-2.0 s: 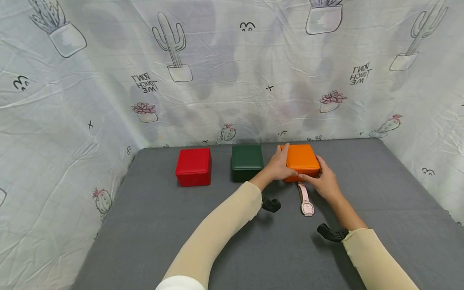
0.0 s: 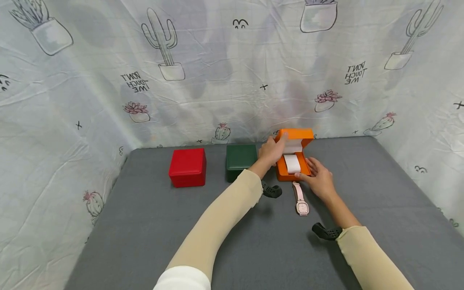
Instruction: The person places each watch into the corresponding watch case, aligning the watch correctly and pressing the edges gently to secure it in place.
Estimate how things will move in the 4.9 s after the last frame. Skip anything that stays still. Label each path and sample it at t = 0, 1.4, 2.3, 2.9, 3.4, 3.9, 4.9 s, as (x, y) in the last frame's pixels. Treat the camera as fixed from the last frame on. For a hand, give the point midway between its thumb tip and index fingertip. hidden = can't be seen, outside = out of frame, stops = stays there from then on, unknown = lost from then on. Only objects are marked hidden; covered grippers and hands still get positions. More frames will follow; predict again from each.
white watch cushion: (292, 164) (292, 164) (293, 164) (294, 164) (294, 162) (298, 159) (289, 174)
left hand: (278, 135) (281, 155) (292, 164) (293, 164) (293, 162) (296, 160) (289, 175)
right hand: (302, 165) (302, 166) (305, 169) (304, 169) (304, 169) (305, 168) (307, 181)

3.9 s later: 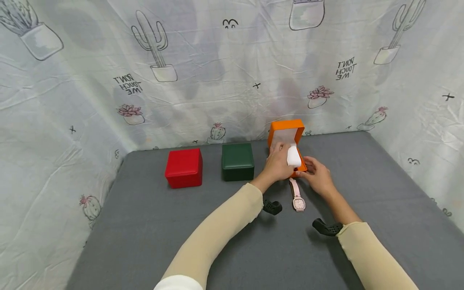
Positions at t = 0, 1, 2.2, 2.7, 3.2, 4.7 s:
pink wristwatch: (297, 198) (297, 198) (297, 196) (297, 189) (293, 187) (288, 182)
white watch cushion: (293, 155) (284, 170) (273, 183) (275, 186) (276, 182) (278, 183)
left hand: (291, 157) (284, 171) (274, 183) (276, 186) stops
right hand: (300, 165) (302, 177) (291, 196) (290, 192) (286, 186) (280, 176)

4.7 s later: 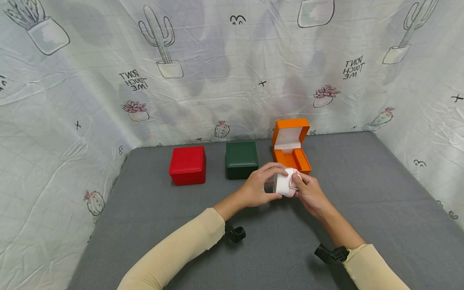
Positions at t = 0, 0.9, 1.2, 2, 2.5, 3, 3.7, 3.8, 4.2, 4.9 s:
pink wristwatch: (294, 182) (292, 182) (290, 178) (292, 178) (295, 175) (298, 169) (294, 158) (293, 157) (295, 156) (298, 158)
white watch cushion: (285, 183) (284, 183) (283, 179) (288, 179) (292, 176) (296, 170) (291, 159) (291, 158) (293, 158) (296, 160)
left hand: (283, 188) (283, 183) (281, 180) (286, 179) (290, 175) (294, 170) (289, 158) (289, 157) (291, 155) (294, 157)
right hand: (287, 175) (285, 174) (287, 173) (289, 171) (291, 168) (296, 162) (307, 157) (305, 159) (299, 161) (300, 161)

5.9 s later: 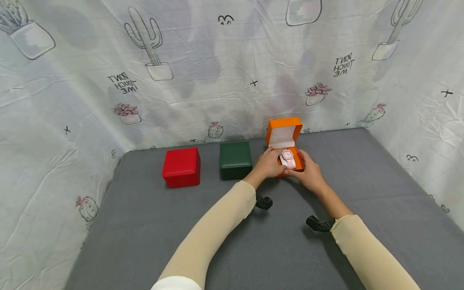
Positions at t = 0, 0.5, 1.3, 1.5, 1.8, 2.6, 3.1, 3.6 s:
left hand: (285, 158) (273, 138) (272, 127) (272, 127) (273, 129) (276, 138) (278, 148) (276, 155)
right hand: (291, 160) (292, 160) (293, 160) (293, 160) (292, 160) (304, 147) (306, 148) (303, 153)

